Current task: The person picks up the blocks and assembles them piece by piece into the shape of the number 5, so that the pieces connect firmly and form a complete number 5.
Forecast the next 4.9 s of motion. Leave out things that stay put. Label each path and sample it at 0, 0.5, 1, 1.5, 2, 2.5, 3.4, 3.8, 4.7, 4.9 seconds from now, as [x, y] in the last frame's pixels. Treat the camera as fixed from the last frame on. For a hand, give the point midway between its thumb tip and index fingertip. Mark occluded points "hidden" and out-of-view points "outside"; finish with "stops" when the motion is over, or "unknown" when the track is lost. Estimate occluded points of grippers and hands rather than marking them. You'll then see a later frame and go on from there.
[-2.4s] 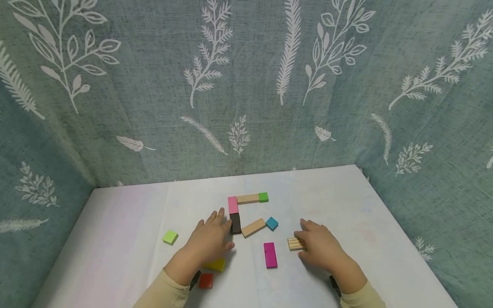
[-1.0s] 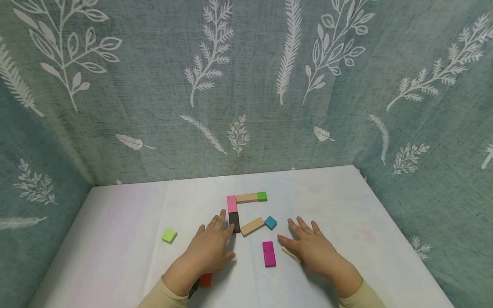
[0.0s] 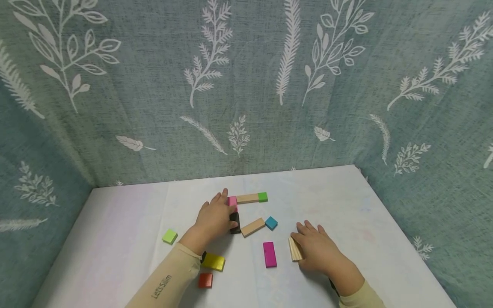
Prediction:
striped light wooden block: [295, 249] [292, 249] [290, 249] [290, 249] [284, 242] [282, 239] stops
left hand: [231, 215] [230, 216] [232, 216] [233, 213] [233, 217] [233, 217] [237, 221] [232, 227] [232, 234] [232, 235]
right hand: [289, 248] [284, 249] [282, 249] [282, 249] [278, 241] [277, 240] [276, 240] [276, 242] [275, 238] [271, 240]

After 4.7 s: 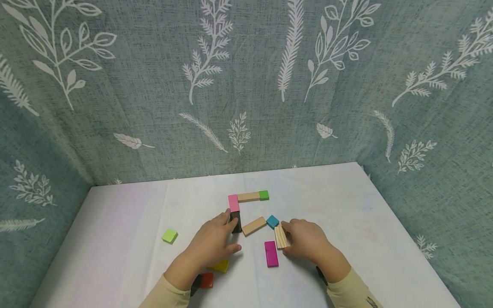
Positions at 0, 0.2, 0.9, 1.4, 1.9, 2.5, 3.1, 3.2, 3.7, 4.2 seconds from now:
magenta rectangular block: [271, 254] [271, 254] [271, 255] [269, 259] [274, 264] [278, 264] [286, 264] stops
left hand: [233, 233] [233, 234] [222, 245] [230, 213] stops
right hand: [276, 237] [273, 240] [264, 255] [262, 260] [266, 265] [270, 265] [278, 269] [279, 268] [279, 267] [281, 271]

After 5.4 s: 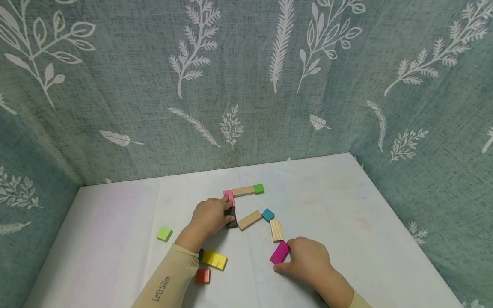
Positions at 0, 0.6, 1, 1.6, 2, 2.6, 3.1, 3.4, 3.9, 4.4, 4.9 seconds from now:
yellow rectangular block: [215, 260] [215, 260] [215, 260] [215, 260] [215, 258] [234, 266] [261, 269] [265, 268] [267, 266] stops
left hand: [227, 209] [228, 210] [227, 210] [222, 218] [210, 264] [228, 264] [254, 269] [259, 268] [262, 266] stops
right hand: [276, 262] [274, 241] stops

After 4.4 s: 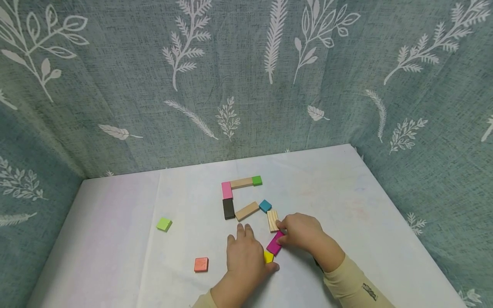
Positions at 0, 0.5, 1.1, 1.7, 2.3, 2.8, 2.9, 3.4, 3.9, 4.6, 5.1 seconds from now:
red-orange square block: [201, 264] [201, 264] [201, 264] [201, 264] [201, 264] [201, 264] [201, 265] [213, 260] [223, 258] [238, 253] [242, 253]
left hand: [258, 255] [258, 254] [229, 244] [254, 257] [246, 255] [196, 265] [194, 266] [206, 259] [215, 262] [232, 254] [235, 253]

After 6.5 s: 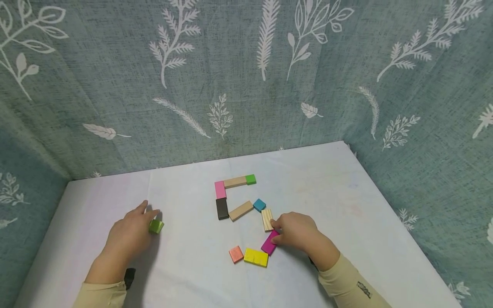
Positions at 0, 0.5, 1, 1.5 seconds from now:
lime green square block: [156, 227] [159, 220] [169, 220] [218, 244]
left hand: [147, 222] [153, 219] [165, 225] [207, 243]

